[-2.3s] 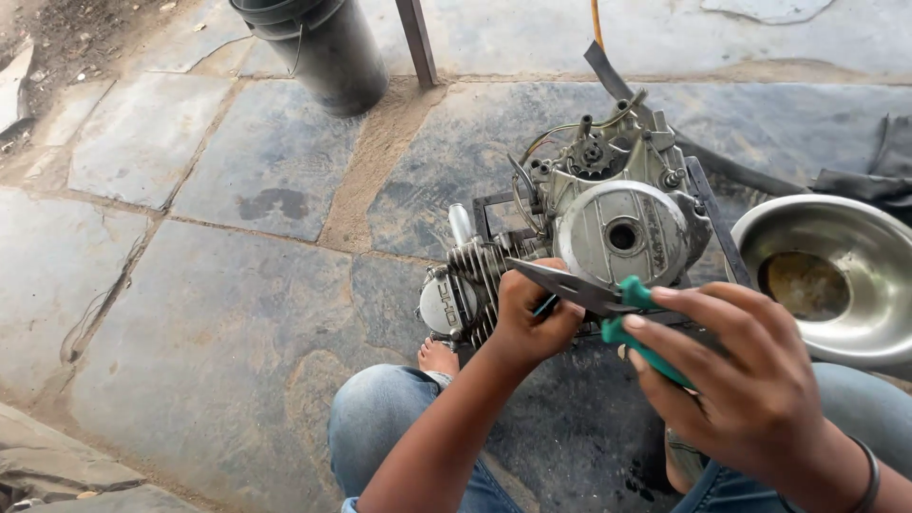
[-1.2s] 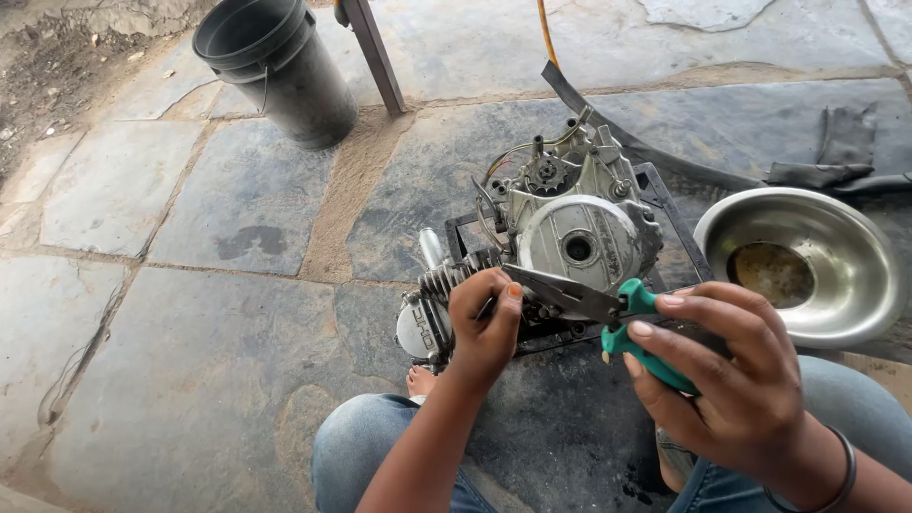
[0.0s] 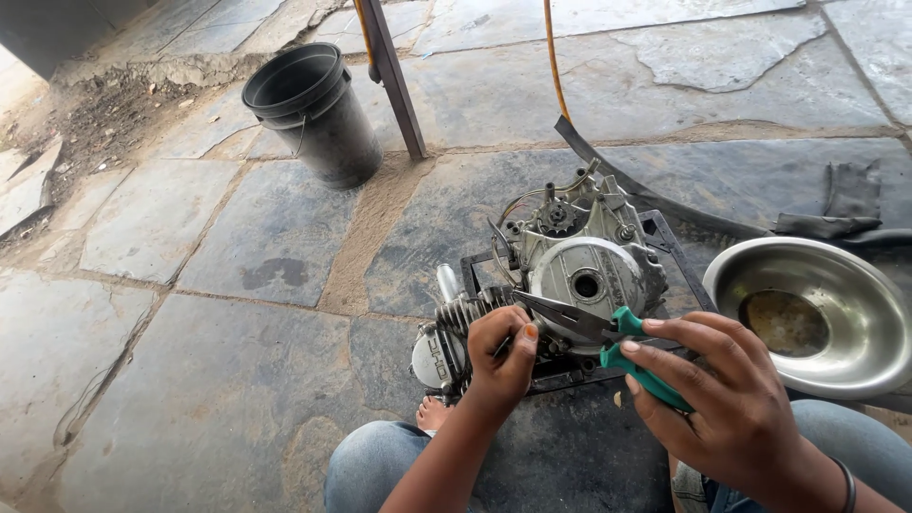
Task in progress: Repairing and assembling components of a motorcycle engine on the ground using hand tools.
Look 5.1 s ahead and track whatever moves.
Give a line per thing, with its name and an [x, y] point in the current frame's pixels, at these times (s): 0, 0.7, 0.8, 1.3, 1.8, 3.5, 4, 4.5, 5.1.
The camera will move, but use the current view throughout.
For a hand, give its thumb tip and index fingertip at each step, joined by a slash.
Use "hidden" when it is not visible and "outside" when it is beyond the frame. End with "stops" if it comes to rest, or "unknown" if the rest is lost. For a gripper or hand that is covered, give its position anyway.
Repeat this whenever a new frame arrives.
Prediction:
green-handled long-nose pliers: [613, 336] [609, 348] [621, 359] [587, 381] [626, 350] hidden hidden [600, 483] [601, 261]
flat blue metal blade: [503, 346] [578, 379] [559, 364] [552, 354] [560, 340] [543, 329] [540, 336] [541, 335] [505, 330]
left hand: [535, 328]/[520, 350] [603, 371]/[590, 374] [593, 354]/[582, 362] [579, 337]/[553, 353] [600, 326]/[579, 322] [574, 303]/[555, 324] [569, 311]/[551, 332] [568, 309]/[551, 323] [537, 302]/[526, 325]
right hand: [632, 390]/[630, 350] [630, 396]/[629, 365] [632, 403]/[638, 375] [612, 430]/[608, 393] [642, 435]/[623, 402] unknown

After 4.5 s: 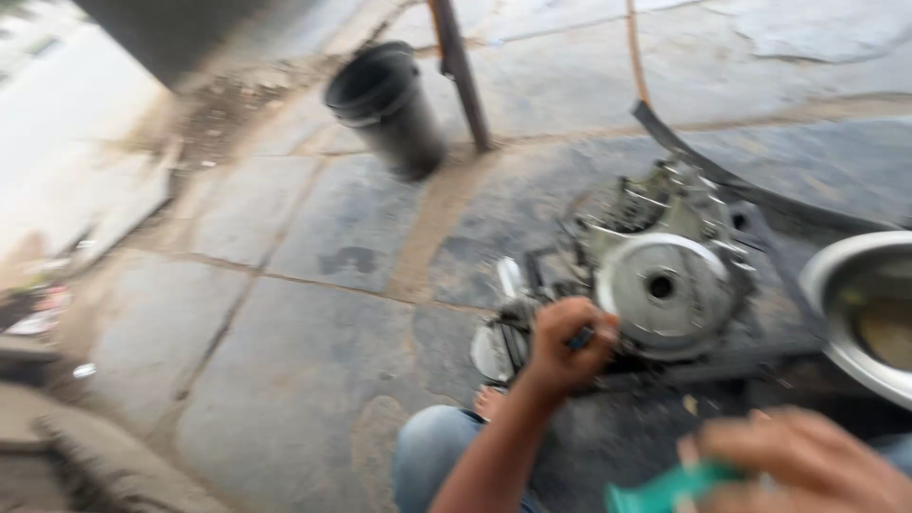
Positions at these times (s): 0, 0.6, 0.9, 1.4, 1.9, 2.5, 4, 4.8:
green-handled long-nose pliers: [634, 499] [640, 266] [642, 263] [651, 247] [645, 246] [639, 271] [658, 303] [670, 339]
flat blue metal blade: [579, 339] [541, 334] [541, 329] [514, 308] [516, 316] [557, 325] [547, 311] [548, 317]
left hand: [608, 313]/[589, 327] [574, 306]/[562, 329] [571, 298]/[559, 323] [544, 279]/[544, 311] [546, 288]/[546, 319] [585, 298]/[573, 331] [577, 291]/[566, 320] [583, 289]/[571, 316]
right hand: [714, 509]/[688, 486] [672, 320]/[650, 260] [678, 326]/[656, 262] [691, 303]/[675, 241] [687, 297]/[675, 240] [682, 331]/[671, 276] [670, 359]/[685, 319] [681, 394]/[700, 355]

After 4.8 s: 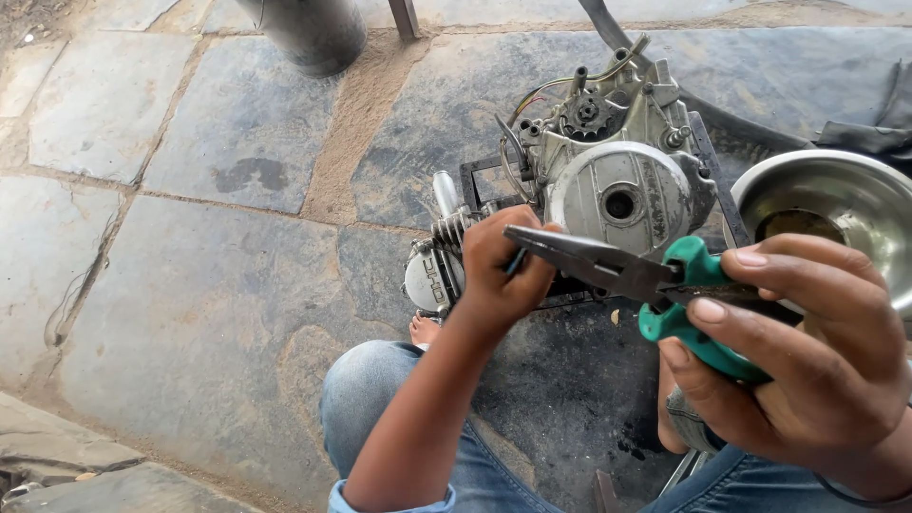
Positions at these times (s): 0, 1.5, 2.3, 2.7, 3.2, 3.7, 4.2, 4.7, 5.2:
green-handled long-nose pliers: [667, 288] hidden [652, 208] [650, 215] [648, 224] [588, 340] [584, 312] [587, 305] [576, 300]
left hand: [555, 231]/[540, 261] [558, 260]/[534, 246] [544, 262]/[526, 255] [552, 258]/[531, 244] [549, 257]/[533, 250] [507, 224]/[503, 224] [514, 220]/[504, 221] [519, 224]/[511, 225] [524, 225]/[514, 227]
right hand: [671, 350]/[706, 308] outside/[809, 492] [662, 275]/[715, 187] [665, 281]/[714, 195] [695, 268]/[655, 276] [603, 408]/[580, 355] [602, 375]/[585, 325] [594, 365]/[582, 312] [601, 362]/[572, 320]

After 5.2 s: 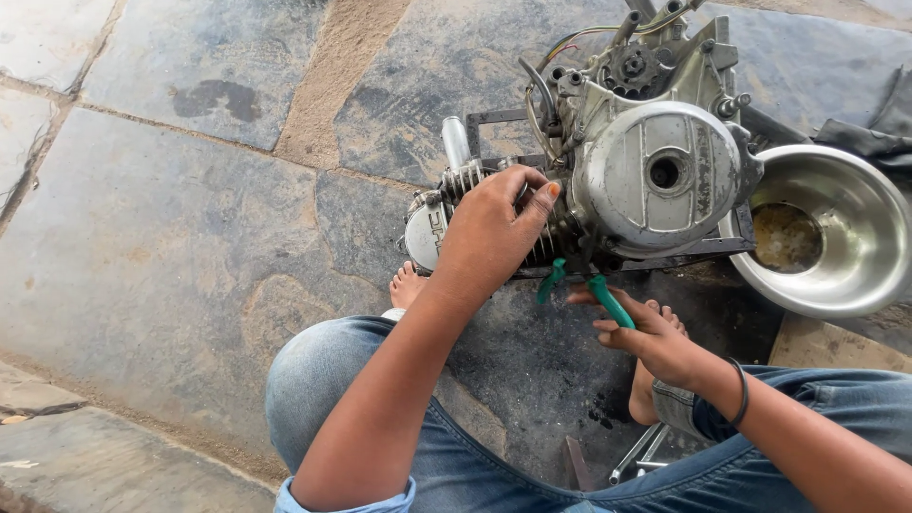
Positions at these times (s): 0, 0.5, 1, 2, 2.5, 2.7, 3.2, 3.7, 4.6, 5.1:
green-handled long-nose pliers: [584, 274] [586, 272] [574, 305] [579, 312] [582, 311] [582, 311] [582, 312] [578, 314] [571, 325] [563, 334]
flat blue metal blade: hidden hidden hidden [509, 318] [532, 299] [533, 306] [529, 313] [531, 331] [520, 320] [531, 317]
left hand: [556, 188]/[540, 189] [565, 215]/[551, 216] [572, 231]/[557, 216] [560, 211]/[568, 240] [568, 219]/[563, 221] [559, 207]/[562, 226] [555, 207]/[564, 235] [554, 217]/[573, 245] [567, 224]/[551, 222] [572, 220]/[567, 235]
right hand: [605, 339]/[577, 294] [593, 331]/[581, 277] [582, 363]/[572, 327] [589, 365]/[578, 329] [590, 364]/[575, 328] [591, 363]/[576, 328] [592, 362]/[583, 337] [590, 364]/[579, 338] [586, 379]/[576, 345] [582, 385]/[566, 360]

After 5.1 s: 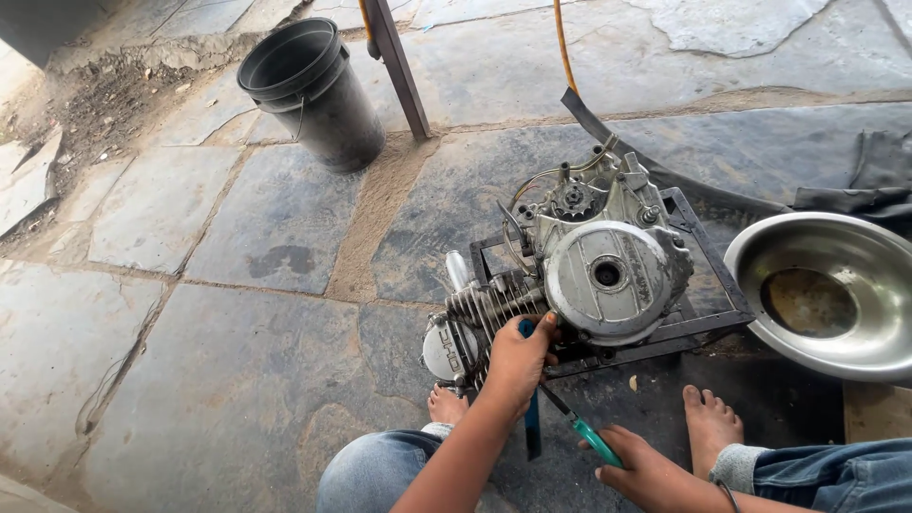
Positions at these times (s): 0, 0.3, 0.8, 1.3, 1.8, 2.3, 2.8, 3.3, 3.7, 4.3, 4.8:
green-handled long-nose pliers: [576, 422] [574, 423] [571, 423] [570, 426] [569, 424] [596, 388] [627, 356] [585, 399] [585, 404] [599, 405] [599, 402]
flat blue metal blade: [532, 406] [523, 411] [522, 411] [513, 417] [502, 420] [485, 373] [516, 367] [509, 363] [509, 366] [505, 325] [503, 327]
left hand: [553, 315]/[554, 327] [537, 312]/[552, 334] [541, 315]/[547, 331] [539, 317]/[551, 340] [532, 314]/[541, 334] [495, 296]/[501, 275] [534, 311]/[540, 284] [522, 308]/[538, 286] [521, 313]/[537, 294] [549, 336]/[560, 309] [549, 343]/[554, 312]
right hand: [600, 475]/[584, 450] [599, 475]/[583, 452] [598, 478]/[582, 453] [596, 480]/[580, 454] [592, 479]/[577, 454] [647, 487]/[600, 419] [674, 454]/[607, 370] [643, 477]/[581, 425] [642, 479]/[579, 432] [651, 469]/[597, 432] [639, 460]/[604, 438]

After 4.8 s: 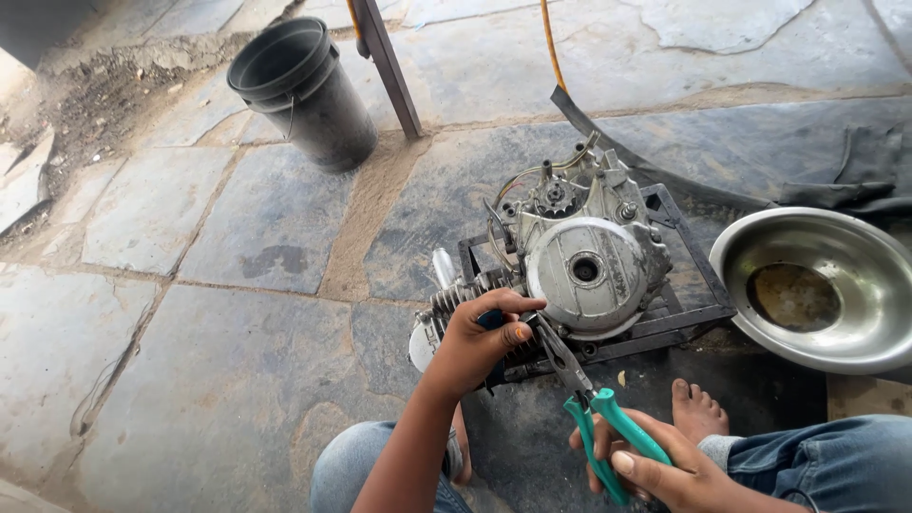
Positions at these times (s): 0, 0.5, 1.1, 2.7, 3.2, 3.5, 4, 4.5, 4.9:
green-handled long-nose pliers: [587, 396] [578, 385] [594, 390] [591, 319] [583, 323] [591, 321] [638, 305] [666, 305] [672, 306]
flat blue metal blade: [490, 322] [495, 321] [491, 326] hidden hidden hidden [522, 398] [554, 401] [549, 402]
left hand: [535, 336]/[542, 307] [536, 326]/[538, 304] [530, 325]/[530, 313] [509, 307]/[495, 292] unknown
right hand: [626, 452]/[592, 432] [621, 458]/[572, 410] [640, 446]/[598, 429] [602, 360]/[585, 334] [604, 363]/[587, 339] [602, 363]/[586, 337] [647, 379]/[619, 327] [675, 356]/[646, 333] [680, 357]/[650, 332]

